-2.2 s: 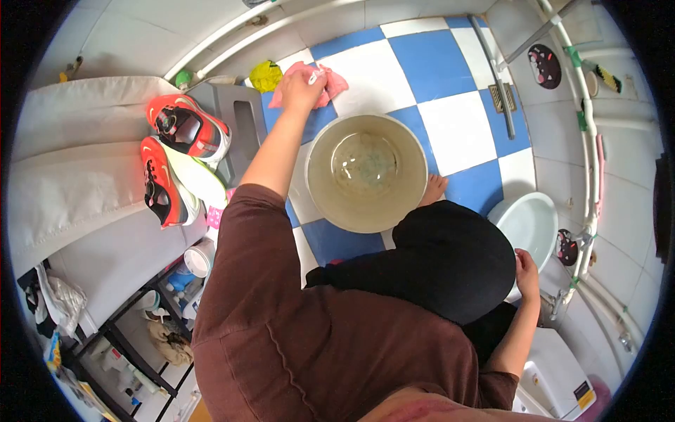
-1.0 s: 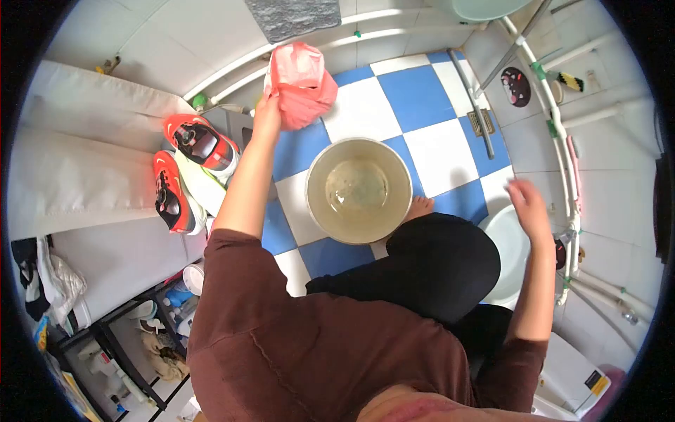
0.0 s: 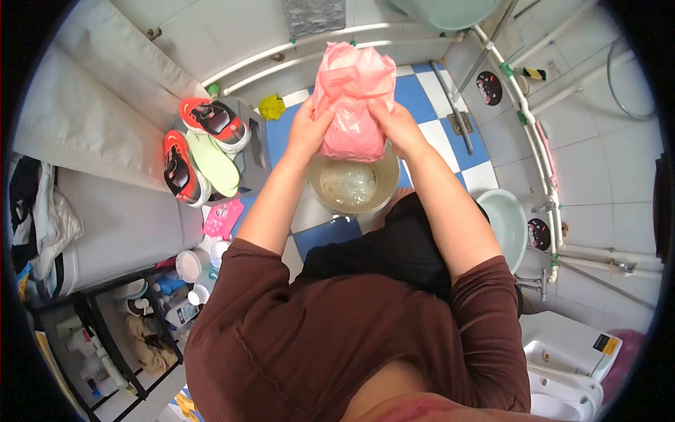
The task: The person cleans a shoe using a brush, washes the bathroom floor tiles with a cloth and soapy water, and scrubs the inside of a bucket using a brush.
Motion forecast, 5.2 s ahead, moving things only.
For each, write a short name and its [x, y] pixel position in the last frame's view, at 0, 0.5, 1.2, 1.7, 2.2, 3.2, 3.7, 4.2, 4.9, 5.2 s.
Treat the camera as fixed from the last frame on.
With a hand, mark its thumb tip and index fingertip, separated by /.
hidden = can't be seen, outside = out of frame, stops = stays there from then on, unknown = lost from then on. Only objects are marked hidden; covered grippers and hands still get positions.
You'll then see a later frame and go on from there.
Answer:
pink plastic bag: [353, 100] [388, 109] [377, 105] [351, 107] [321, 113] [356, 124] [349, 157] [276, 172] [153, 301] [143, 334]
left hand: [336, 106]/[334, 90] [375, 145]/[381, 122] [343, 132]/[343, 119] [357, 113]/[361, 107] [325, 107]/[341, 104] [344, 139]/[345, 113] [337, 193]/[325, 144] [275, 205]/[249, 177] [158, 315]/[154, 309] [149, 341]/[146, 349]
right hand: [368, 99]/[360, 101] [391, 98]/[382, 95] [400, 88]/[394, 82] [375, 112]/[366, 91] [334, 158]/[323, 121] [379, 130]/[362, 111] [356, 135]/[343, 129] [338, 130]/[337, 130] [335, 139]/[339, 137] [348, 138]/[353, 134]

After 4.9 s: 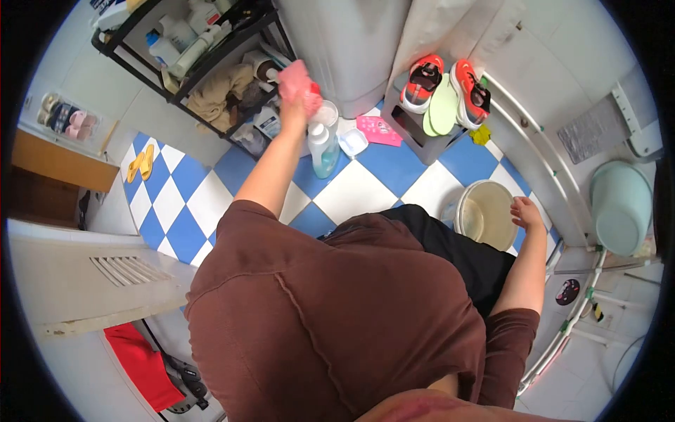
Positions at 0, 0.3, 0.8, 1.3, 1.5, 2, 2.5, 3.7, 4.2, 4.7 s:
pink plastic bag: [298, 87] [239, 86] [239, 81] [246, 85] stops
cream plastic bucket with blue label: [484, 215] [484, 215] [484, 215] [484, 215] [484, 215] [484, 215] [484, 215] [476, 208] [534, 232] [548, 231]
left hand: [300, 94]/[298, 89] [244, 93]/[229, 92] [237, 98]/[232, 93] [250, 103]/[233, 89] [263, 94]/[245, 79] [449, 156]/[458, 146] [518, 241]/[509, 238] [461, 200]/[456, 198] [528, 226]/[522, 224] [499, 184]/[493, 174]
right hand: [515, 196]/[513, 199] [517, 206]/[516, 208] [518, 210]/[517, 213] [518, 205]/[517, 207] [522, 203]/[520, 205] [579, 267]/[577, 263] [495, 394]/[491, 393] [443, 394]/[438, 396] [457, 407]/[455, 406] [486, 393]/[485, 394]

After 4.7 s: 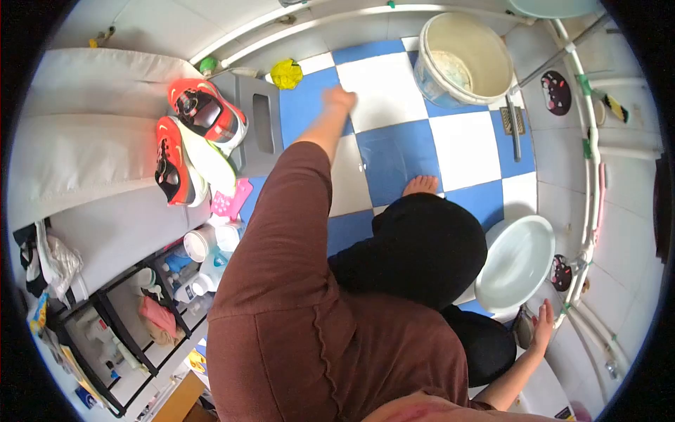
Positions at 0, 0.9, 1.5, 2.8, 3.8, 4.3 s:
yellow plastic bag: [286, 74] [376, 100] [488, 159] [480, 187] [487, 182] [479, 169]
left hand: [353, 94]/[339, 91] [365, 109]/[369, 103] [486, 143]/[488, 142] [485, 162]/[479, 154] [490, 172]/[492, 166] [493, 128]/[489, 122]
right hand: [544, 307]/[546, 300] [533, 283]/[534, 280] [534, 296]/[532, 289] [534, 238]/[529, 230] [522, 257]/[519, 255] [537, 238]/[532, 230]

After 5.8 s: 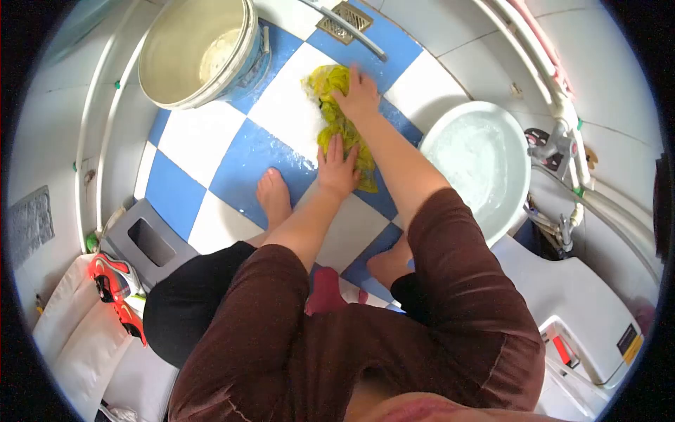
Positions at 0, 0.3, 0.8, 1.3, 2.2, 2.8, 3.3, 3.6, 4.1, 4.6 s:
yellow plastic bag: [340, 121] [342, 120] [340, 122] [335, 117] [342, 110] [343, 109] [342, 109] [339, 108] [343, 107] [346, 107]
left hand: [357, 170]/[355, 145] [350, 158]/[349, 135] [345, 158]/[346, 136] [348, 155]/[347, 133] [348, 156]/[348, 136] [338, 120]/[341, 118] [347, 124]/[353, 122] [358, 117]/[365, 111] [354, 121]/[363, 117] [345, 114]/[348, 117]
right hand: [341, 83]/[355, 69] [329, 137]/[340, 130] [339, 107]/[347, 105] [329, 77]/[340, 77] [469, 155]/[459, 152] [454, 154]/[444, 152] [466, 162]/[459, 158] [442, 134]/[428, 128] [429, 149]/[411, 152] [446, 146]/[433, 147]

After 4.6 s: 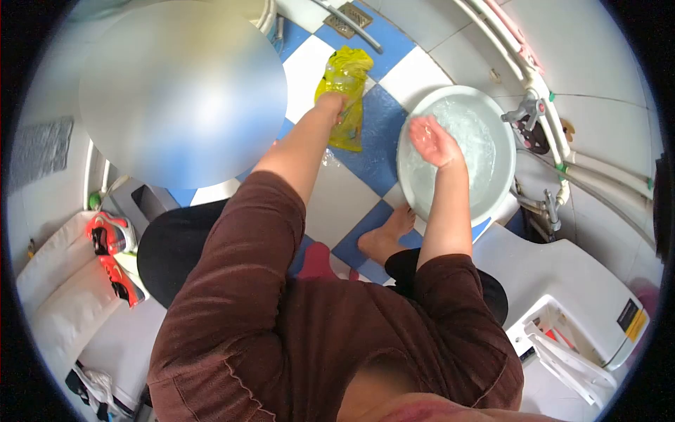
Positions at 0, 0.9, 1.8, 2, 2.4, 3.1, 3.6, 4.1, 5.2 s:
yellow plastic bag: [345, 90] [290, 105] stops
small white scoop: hidden hidden hidden hidden hidden [206, 303] [200, 230] [327, 92] [285, 104]
left hand: [343, 94]/[346, 98] [220, 220]/[222, 219] [193, 302]/[194, 302] [199, 309]/[199, 307] [198, 302]/[200, 302] [208, 305]/[208, 308] [197, 230]/[198, 230] [313, 92]/[310, 92] [281, 117]/[283, 117]

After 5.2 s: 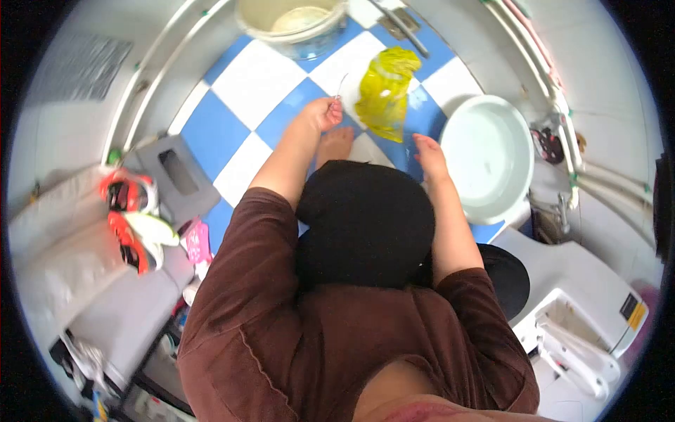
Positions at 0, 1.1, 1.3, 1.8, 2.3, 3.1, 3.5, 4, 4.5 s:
yellow plastic bag: [386, 93] [386, 93] [386, 93] [387, 84] [369, 97] [379, 91] [377, 90] [366, 88] [365, 93]
left hand: [336, 98]/[338, 98] [195, 265]/[200, 261] [106, 219]/[112, 198] [388, 119]/[372, 102] [386, 132]/[373, 110] stops
right hand: [418, 137]/[413, 137] [396, 119]/[395, 114] [408, 108]/[407, 106] [409, 55]/[418, 45] [371, 102]/[378, 95] [387, 52]/[398, 50] [383, 54]/[389, 52] [367, 83]/[375, 87] [369, 85]/[375, 87]

